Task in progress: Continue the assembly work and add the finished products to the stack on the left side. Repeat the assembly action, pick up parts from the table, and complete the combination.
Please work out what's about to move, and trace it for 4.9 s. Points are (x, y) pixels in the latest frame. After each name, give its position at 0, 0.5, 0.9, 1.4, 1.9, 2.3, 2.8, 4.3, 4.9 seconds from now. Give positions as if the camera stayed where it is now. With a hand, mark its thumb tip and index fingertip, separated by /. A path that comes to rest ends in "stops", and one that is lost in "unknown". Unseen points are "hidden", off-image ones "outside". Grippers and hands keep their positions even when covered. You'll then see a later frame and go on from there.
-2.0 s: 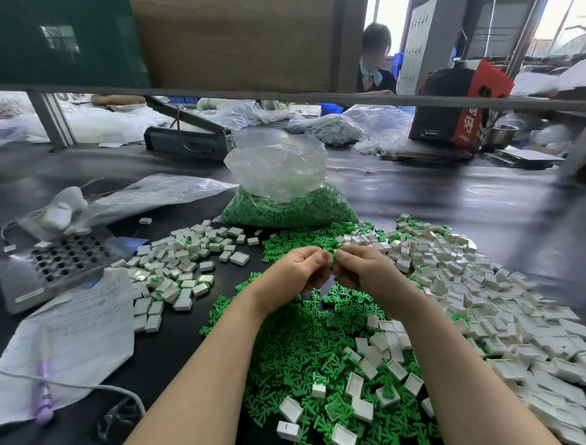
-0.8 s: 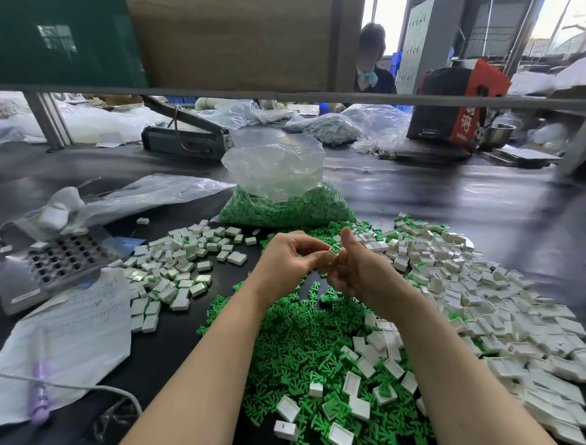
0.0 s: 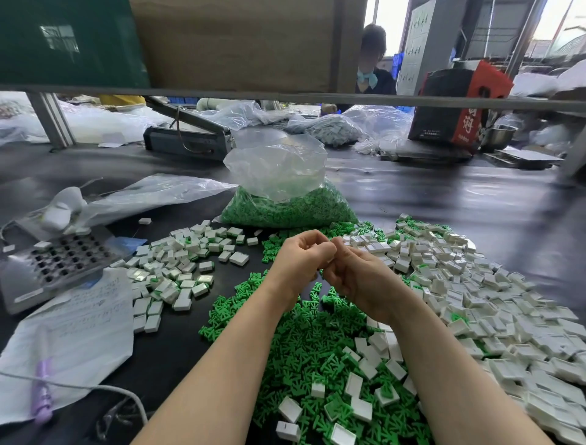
left hand: (331, 253)/(331, 256) (334, 258)/(333, 260) (333, 258)/(333, 262) (330, 258)/(332, 262) (329, 257)/(328, 256) (329, 258)/(330, 256) (334, 257)/(332, 259) (251, 254)/(241, 256) (245, 246)/(242, 249)
right hand: (333, 239)/(317, 260) (331, 245)/(315, 255) (329, 246)/(311, 256) (329, 242)/(314, 259) (335, 240)/(318, 268) (333, 239)/(318, 266) (331, 241)/(323, 277) (374, 245)/(373, 254) (408, 274)/(412, 265)

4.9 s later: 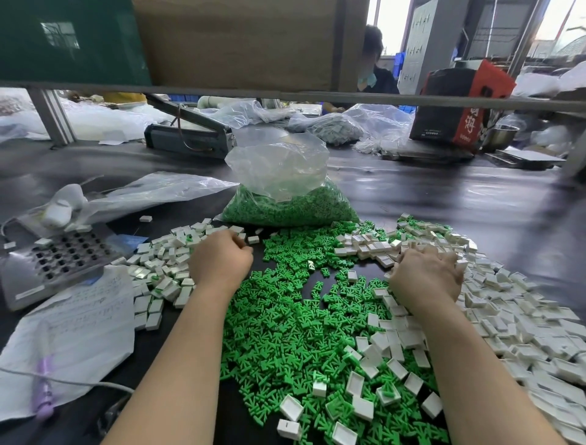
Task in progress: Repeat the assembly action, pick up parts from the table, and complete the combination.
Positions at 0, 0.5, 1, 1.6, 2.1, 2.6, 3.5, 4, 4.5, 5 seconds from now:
small white plastic housing: hidden hidden (343, 242) (325, 238) (316, 239) (316, 238) (325, 232) (328, 233) (334, 243) (332, 258)
small green plastic clip: hidden hidden hidden hidden (336, 245) (340, 234) (338, 231) (335, 232) (338, 240) (334, 256)
left hand: (246, 244)/(243, 247) (323, 258)/(321, 259) (342, 250)/(347, 241) (327, 238)/(326, 233) (330, 250)/(325, 233) (328, 247)/(317, 235) (324, 232)/(323, 227) (329, 234)/(329, 230) (334, 242)/(330, 240) (330, 251)/(330, 272)
right hand: (409, 273)/(413, 264) (401, 264)/(399, 260) (340, 250)/(341, 246) (322, 293)/(324, 289) (340, 244)/(341, 238) (342, 240)/(338, 226) (345, 233)/(336, 223) (337, 235)/(338, 230) (337, 245)/(340, 260) (335, 251)/(342, 268)

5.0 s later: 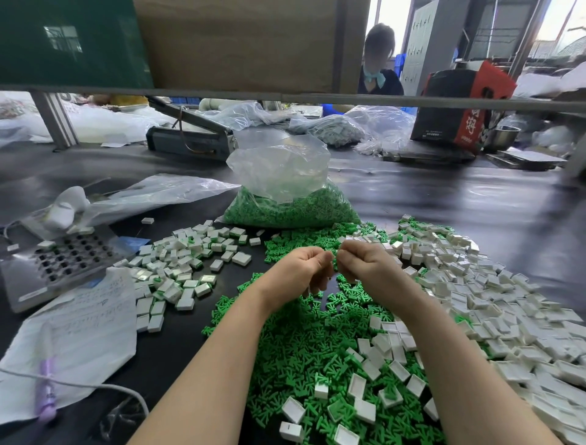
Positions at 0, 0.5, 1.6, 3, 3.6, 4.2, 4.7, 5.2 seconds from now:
small white plastic housing: (333, 260) (335, 266) (331, 271) (331, 260) (326, 260) (329, 264) (333, 270) (333, 275)
left hand: (331, 253)/(331, 274) (334, 266)/(336, 275) (332, 273)/(330, 287) (332, 257)/(328, 269) (325, 258)/(321, 270) (328, 263)/(329, 272) (331, 271)/(332, 282) (331, 275)/(333, 286)
right hand: (337, 253)/(343, 270) (335, 269)/(339, 280) (331, 275)/(338, 288) (332, 263)/(337, 273) (328, 254)/(332, 277) (329, 266)/(330, 275) (330, 276)/(334, 280) (330, 277)/(334, 286)

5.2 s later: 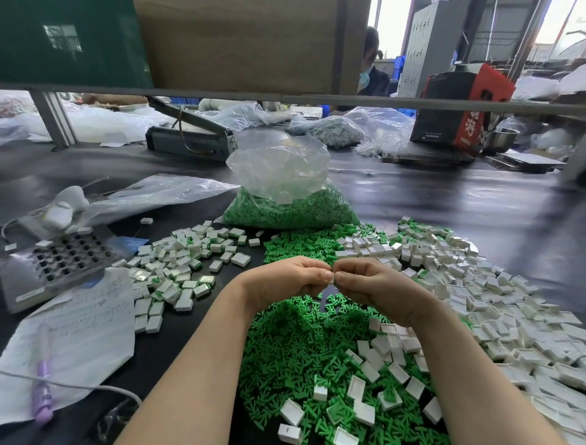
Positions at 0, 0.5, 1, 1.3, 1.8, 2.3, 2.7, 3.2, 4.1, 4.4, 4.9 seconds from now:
small white plastic housing: (332, 276) (330, 263) (344, 254) (341, 254) hidden hidden hidden (339, 247) hidden hidden hidden
small green plastic clip: hidden (331, 259) (345, 250) (341, 249) hidden hidden hidden hidden hidden hidden hidden
small white plastic housing: hidden hidden hidden hidden hidden hidden hidden hidden (356, 271) (355, 275) (336, 260)
left hand: (330, 277)/(332, 288) (328, 263)/(330, 264) (340, 253)/(342, 253) (337, 253)/(339, 255) (335, 253)/(332, 256) (341, 253)/(336, 257) (341, 251)/(334, 255) (340, 246)/(335, 250) (224, 251)/(216, 247) (306, 249)/(302, 249) (339, 268)/(344, 261)
right hand: (329, 278)/(333, 287) (331, 258)/(332, 275) (344, 232)/(332, 263) (341, 234)/(331, 262) (336, 240)/(317, 264) (332, 247)/(315, 253) (333, 244)/(314, 249) (345, 231)/(326, 259) (345, 273)/(345, 265) (347, 276)/(350, 269) (334, 262)/(336, 259)

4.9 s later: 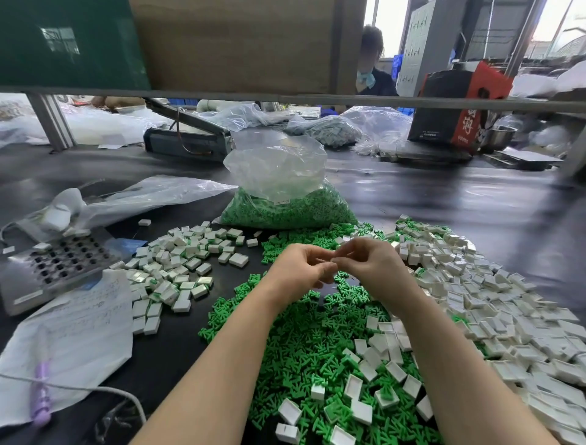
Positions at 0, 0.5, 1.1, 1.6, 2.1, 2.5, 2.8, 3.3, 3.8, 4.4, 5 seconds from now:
small white plastic housing: (333, 260) (326, 245) (308, 231) (324, 232) (326, 240) (328, 248) (327, 255) (328, 264) (328, 271) (326, 258) (333, 249)
small green plastic clip: hidden hidden (332, 241) (332, 241) (331, 242) (332, 247) (329, 254) hidden hidden hidden (334, 245)
left hand: (337, 267)/(341, 261) (335, 253)/(332, 242) (313, 232)/(311, 223) (325, 234)/(325, 230) (328, 240)/(327, 236) (324, 245)/(324, 250) (323, 252)/(319, 267) (326, 263)/(325, 272) (328, 270)/(331, 279) (324, 259)/(327, 261) (333, 251)/(335, 248)
right hand: (331, 261)/(333, 258) (313, 305)/(314, 299) (335, 246)/(332, 236) (341, 237)/(339, 236) (334, 242)/(335, 242) (334, 247)/(334, 262) (330, 253)/(331, 271) (329, 266)/(337, 282) (327, 273)/(338, 288) (325, 256)/(328, 277) (337, 234)/(320, 254)

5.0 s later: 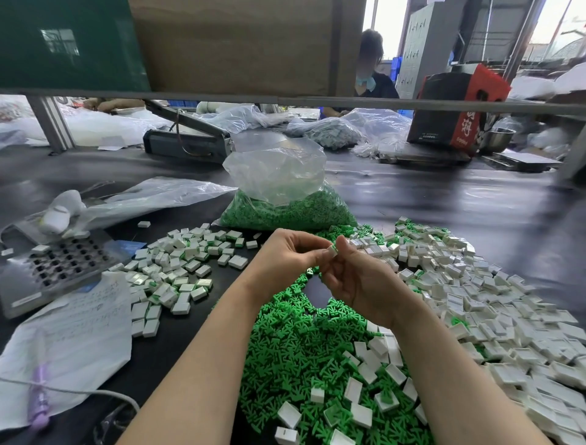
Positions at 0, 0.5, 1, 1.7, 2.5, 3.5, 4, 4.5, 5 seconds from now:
small white plastic housing: hidden hidden hidden hidden hidden (319, 241) (311, 234) stops
small green plastic clip: hidden hidden hidden hidden hidden hidden hidden (298, 308) (306, 288)
left hand: (332, 253)/(335, 250) (333, 253)/(332, 258) (335, 254)/(331, 260) (327, 247)/(331, 249) (220, 256)/(214, 254) (325, 244)/(322, 237) (316, 238)/(313, 231) (311, 236)/(309, 231) (312, 236)/(309, 230)
right hand: (337, 237)/(320, 256) (331, 244)/(314, 260) (328, 250)/(312, 258) (342, 231)/(329, 258) (365, 274)/(372, 277) (316, 288)/(311, 267) (302, 311)/(303, 302) (295, 311)/(293, 302) (306, 290)/(302, 284)

